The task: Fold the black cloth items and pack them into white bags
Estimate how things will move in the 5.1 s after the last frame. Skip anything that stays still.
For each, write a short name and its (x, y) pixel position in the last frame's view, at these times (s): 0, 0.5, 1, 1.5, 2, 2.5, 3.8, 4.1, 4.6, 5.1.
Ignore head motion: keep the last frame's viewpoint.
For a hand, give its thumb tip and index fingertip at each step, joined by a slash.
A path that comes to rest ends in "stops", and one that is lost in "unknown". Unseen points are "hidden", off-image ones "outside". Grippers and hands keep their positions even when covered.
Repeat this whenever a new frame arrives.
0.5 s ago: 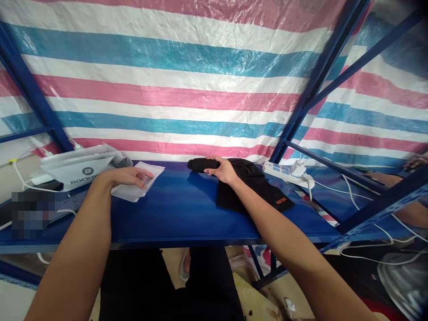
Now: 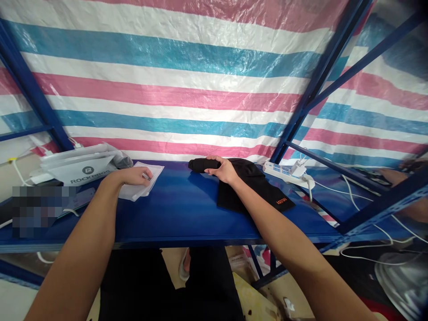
rolled black cloth: (204, 165) (204, 165) (198, 163) (189, 163) (188, 171) (190, 167) (192, 171) (191, 172) (192, 167) hidden
translucent white bag: (140, 180) (151, 167) (162, 155) (178, 156) (177, 161) (175, 169) (183, 177) (185, 176) (188, 171) (196, 171)
right hand: (205, 171)/(207, 159) (205, 171)/(206, 159) (203, 169)/(203, 156) (198, 174)/(186, 170) (190, 181)/(181, 182) (197, 176)/(190, 162) (194, 178)/(189, 176) (188, 183)/(188, 172) (203, 170)/(200, 164) (186, 182)/(181, 180)

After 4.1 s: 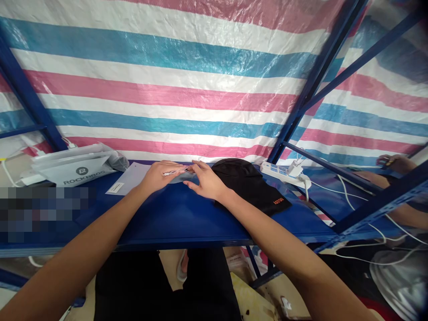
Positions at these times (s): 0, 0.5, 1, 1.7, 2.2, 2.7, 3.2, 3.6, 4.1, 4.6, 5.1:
black cloth with orange logo: (249, 185) (249, 185) (249, 185) (249, 185) (249, 185) (249, 185) (249, 185) (242, 188) (210, 189) (218, 187) (204, 188)
translucent white bag: (182, 177) (185, 172) (193, 172) (191, 172) (186, 162) (118, 163) (111, 171) stops
left hand: (182, 172)/(187, 170) (186, 174)/(188, 162) (187, 178)/(194, 174) (181, 166)/(187, 166) (159, 154)/(167, 163) (181, 181)/(188, 174) unknown
right hand: (185, 184)/(185, 173) (201, 171)/(197, 164) (183, 182)/(178, 180) (210, 163)/(210, 163) (201, 153)/(205, 156) (129, 148)/(136, 152) (148, 157)/(152, 150) (208, 183)/(215, 178) (220, 164)/(226, 163) (230, 167)/(233, 154) (187, 166)/(192, 164)

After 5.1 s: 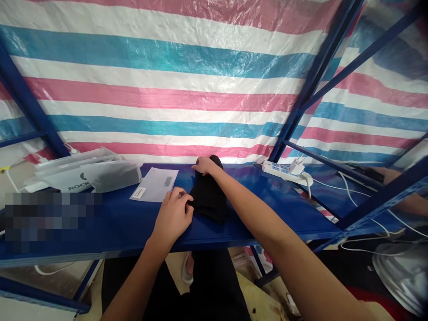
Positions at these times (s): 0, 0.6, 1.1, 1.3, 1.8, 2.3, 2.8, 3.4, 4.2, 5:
black cloth with orange logo: (209, 190) (210, 222) (208, 185) (209, 185) (211, 189) (216, 177) (206, 178) (206, 176) (207, 183) (206, 182)
left hand: (187, 204)/(193, 201) (194, 252)/(207, 236) (200, 171)/(191, 160) (200, 171)/(198, 162) (216, 187)/(218, 178) (213, 187)/(211, 175) (207, 180)/(205, 175) (206, 174)/(201, 167) (202, 175)/(203, 176) (202, 186)/(206, 178)
right hand: (190, 168)/(195, 165) (236, 251)/(218, 236) unknown

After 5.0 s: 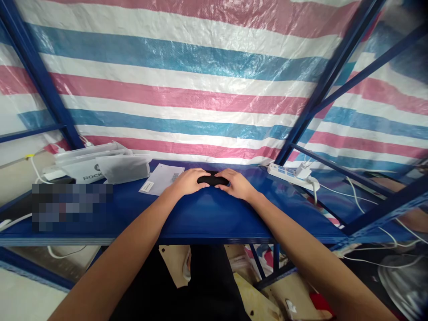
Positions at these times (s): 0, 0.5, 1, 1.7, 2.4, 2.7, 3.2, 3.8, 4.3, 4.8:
black cloth with orange logo: (213, 180) (213, 183) (213, 185) (212, 180) (207, 183) (216, 172) (224, 167) (213, 175) (211, 177) (213, 180)
translucent white bag: (162, 179) (162, 179) (162, 179) (162, 179) (162, 179) (162, 179) (167, 175) (197, 168) (202, 172) (204, 179)
left hand: (209, 184)/(213, 176) (213, 174)/(206, 181) (209, 180)/(209, 178) (210, 176)/(211, 172) (211, 170)/(208, 178) (190, 169)/(183, 169) (181, 171)/(181, 171) (205, 181)/(204, 166) (207, 176)/(213, 162) (208, 188)/(215, 167)
right hand: (217, 186)/(213, 176) (218, 176)/(215, 180) (220, 181)/(213, 179) (220, 178)/(214, 172) (211, 191)/(204, 177) (221, 180)/(217, 165) (224, 174)/(226, 162) (215, 182)/(214, 167) (215, 181)/(208, 173) (211, 186)/(210, 176)

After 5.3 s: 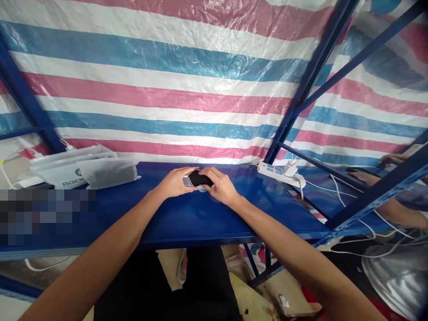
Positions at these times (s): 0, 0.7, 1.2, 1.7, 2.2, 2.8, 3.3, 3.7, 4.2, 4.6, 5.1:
black cloth with orange logo: (199, 179) (196, 175) (198, 174) (201, 173) (201, 172) (201, 170) hidden hidden hidden hidden hidden
translucent white bag: (191, 182) (191, 179) (191, 177) (194, 176) (192, 175) (195, 174) (203, 174) (200, 177) (200, 177) (201, 174) (198, 176)
left hand: (196, 188)/(200, 168) (198, 179)/(199, 171) (195, 172)/(197, 171) (194, 172)/(196, 168) (194, 166)/(194, 165) (193, 171)/(197, 166) (200, 182)/(208, 177) (200, 181)/(209, 178) (193, 172)/(201, 167) (194, 171)/(200, 167) (193, 172)/(197, 170)
right hand: (205, 184)/(199, 175) (202, 183)/(198, 177) (198, 188)/(200, 180) (203, 183)/(204, 173) (202, 181)/(203, 171) (205, 179)/(203, 172) (194, 187)/(191, 185) (199, 181)/(198, 181) (216, 170)/(215, 172) (221, 169)/(221, 171) (216, 175)/(216, 177)

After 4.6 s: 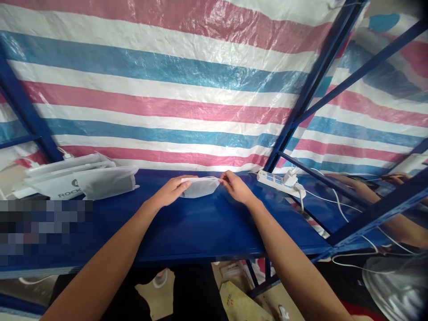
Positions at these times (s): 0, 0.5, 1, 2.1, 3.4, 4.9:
translucent white bag: (200, 186) (198, 189) (184, 182) (114, 193) (111, 197) (111, 197)
filled translucent white bag: hidden hidden hidden hidden (192, 182) (205, 171)
left hand: (193, 184)/(199, 178) (192, 184)/(197, 182) (177, 172)/(179, 172) (101, 186)/(98, 174) (176, 176)/(179, 175) (189, 179)/(191, 186)
right hand: (221, 180)/(221, 181) (216, 187)/(216, 189) (193, 178)/(196, 174) unknown

